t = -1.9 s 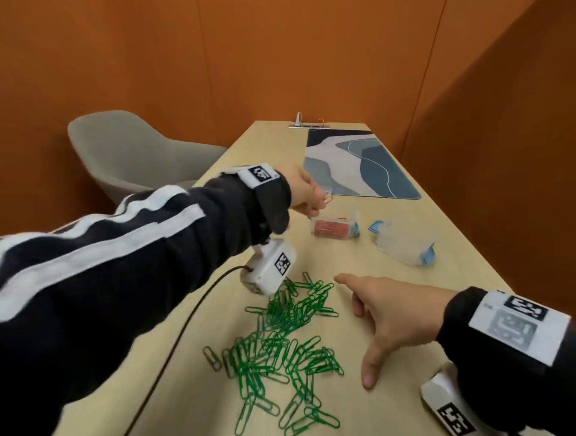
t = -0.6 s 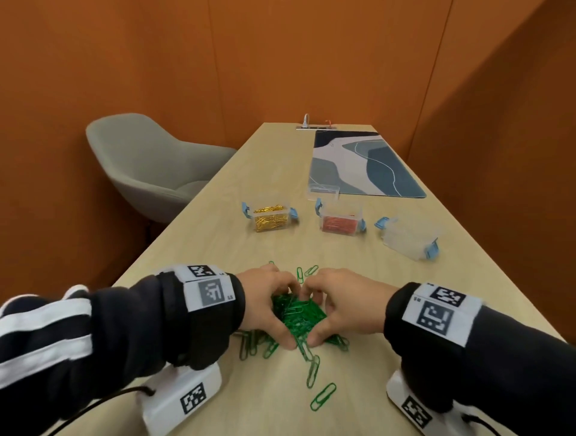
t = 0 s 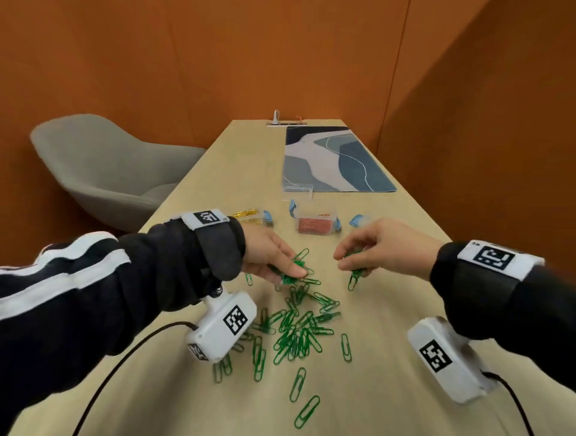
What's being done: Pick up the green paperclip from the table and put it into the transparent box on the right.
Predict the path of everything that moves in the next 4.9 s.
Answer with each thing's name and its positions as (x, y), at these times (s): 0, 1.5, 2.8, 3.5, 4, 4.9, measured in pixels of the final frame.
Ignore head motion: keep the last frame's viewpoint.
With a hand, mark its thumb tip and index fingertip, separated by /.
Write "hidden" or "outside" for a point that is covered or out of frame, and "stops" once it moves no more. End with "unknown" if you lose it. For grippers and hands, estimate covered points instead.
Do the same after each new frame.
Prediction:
bunch of green paperclips: (298, 301) (295, 327) (304, 309) (394, 203) (309, 324) (309, 324)
left hand: (303, 274)/(306, 274) (277, 310)/(288, 263) (309, 319)/(308, 299) (385, 209)/(383, 203) (352, 222)/(359, 217) (240, 349)/(252, 325)
right hand: (339, 262)/(335, 257) (362, 323)/(356, 297) (310, 305)/(301, 297) (392, 209)/(393, 205) (385, 211)/(379, 201) (432, 299)/(418, 285)

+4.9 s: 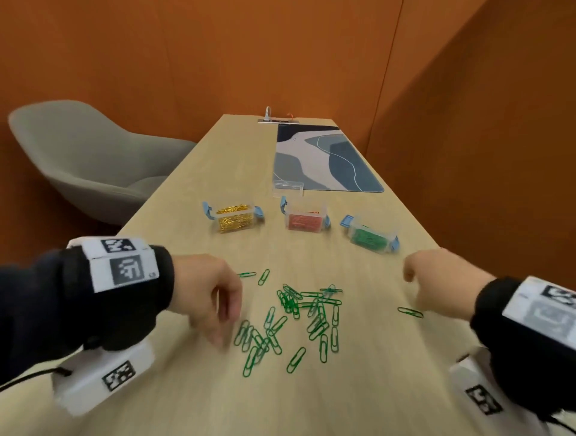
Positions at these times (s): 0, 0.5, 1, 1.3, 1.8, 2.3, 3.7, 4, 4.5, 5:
bunch of green paperclips: (297, 316) (314, 327) (305, 311) (302, 309) (311, 295) (377, 202) (311, 308) (312, 302) (312, 292) (357, 214)
left hand: (230, 341)/(243, 317) (292, 348)/(292, 339) (260, 333)/(261, 261) (304, 353)/(304, 286) (308, 297)/(306, 289) (369, 203)/(364, 199) (295, 337)/(302, 289) (297, 346)/(299, 274) (314, 303)/(314, 288) (352, 231)/(351, 221)
right hand: (414, 294)/(401, 281) (344, 333)/(336, 301) (325, 365)/(311, 261) (299, 340)/(290, 285) (318, 295)/(312, 287) (382, 204)/(385, 200) (309, 339)/(306, 285) (314, 351)/(308, 272) (316, 296)/(310, 287) (362, 229)/(359, 224)

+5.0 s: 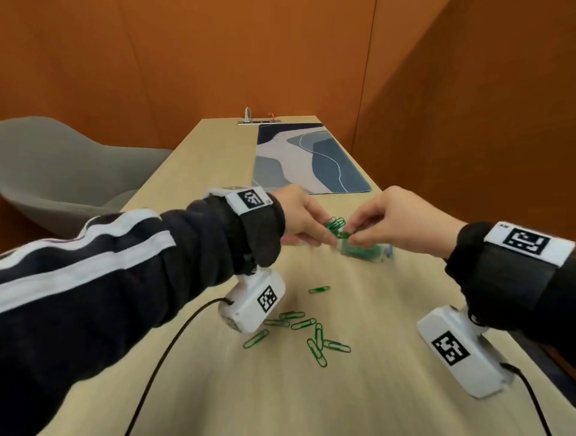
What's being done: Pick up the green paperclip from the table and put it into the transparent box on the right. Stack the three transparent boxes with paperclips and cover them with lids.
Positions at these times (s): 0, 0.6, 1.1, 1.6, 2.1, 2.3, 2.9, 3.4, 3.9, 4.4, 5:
transparent box for green paperclips: (364, 249) (364, 249) (364, 249) (364, 249) (364, 249) (364, 249) (353, 249) (342, 271) (340, 282) (341, 272) (340, 276)
bunch of green paperclips: (337, 227) (308, 332) (312, 326) (318, 326) (319, 292) (356, 218) (292, 338) (298, 343) (340, 273) stops
left hand: (334, 246)/(332, 235) (323, 273)/(325, 255) (302, 321)/(299, 300) (322, 338)/(318, 310) (315, 298)/(315, 292) (345, 231)/(341, 225) (287, 350)/(321, 316) (298, 342)/(299, 334) (341, 271)/(337, 251) (268, 351)/(271, 347) (295, 234)/(298, 196)
right hand: (344, 243)/(340, 238) (370, 250)/(366, 224) (308, 342)/(302, 298) (325, 334)/(318, 319) (341, 273)/(345, 275) (365, 216)/(368, 218) (353, 253)/(362, 216) (343, 279)/(346, 234) (342, 286)/(341, 235) (311, 328)/(316, 332) (335, 286)/(339, 235)

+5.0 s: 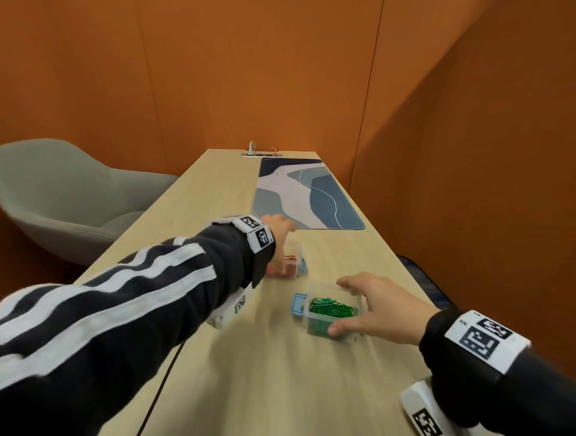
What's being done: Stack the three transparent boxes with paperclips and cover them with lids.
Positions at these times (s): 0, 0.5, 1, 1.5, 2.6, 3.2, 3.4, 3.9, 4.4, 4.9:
transparent box of red paperclips: (284, 263) (322, 297) (323, 302) (324, 301) (312, 305) (320, 298) (311, 268) (291, 277) (285, 279) (292, 278)
transparent box for green paperclips: (330, 314) (316, 332) (319, 332) (319, 332) (311, 335) (314, 332) (302, 301) (290, 312) (285, 313) (293, 310)
transparent box of gold paperclips: (199, 264) (199, 264) (199, 264) (199, 264) (199, 264) (208, 262) (226, 276) (282, 338) (281, 339) (288, 338)
left hand: (289, 269)/(294, 232) (316, 311)/(327, 271) (326, 323)/(324, 280) (338, 323)/(324, 283) (303, 293)/(281, 306) (212, 280)/(193, 238) (217, 295)/(213, 252) (290, 339)/(284, 288) (286, 329)/(278, 286) (287, 331)/(280, 277)
right hand: (325, 324)/(331, 272) (321, 340)/(318, 307) (353, 303)/(349, 290) (336, 289)/(336, 313) (327, 285)/(341, 295) (329, 278)/(335, 302) (327, 248)/(322, 276) (305, 248)/(304, 280) (287, 253)/(300, 285) (306, 259)/(305, 280)

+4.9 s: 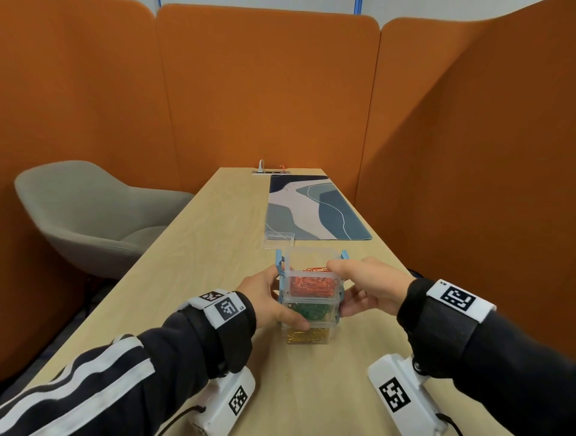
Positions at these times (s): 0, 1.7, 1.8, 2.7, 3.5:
transparent box of red paperclips: (311, 279) (291, 277) stops
transparent box for green paperclips: (311, 310) (290, 309) stops
transparent box of gold paperclips: (308, 333) (289, 332) stops
transparent lid: (279, 240) hidden hidden (291, 255) (277, 260)
right hand: (323, 262)/(322, 281) (329, 248)/(311, 260) (332, 252)/(323, 259) (323, 250)/(312, 269) (293, 253)/(301, 272)

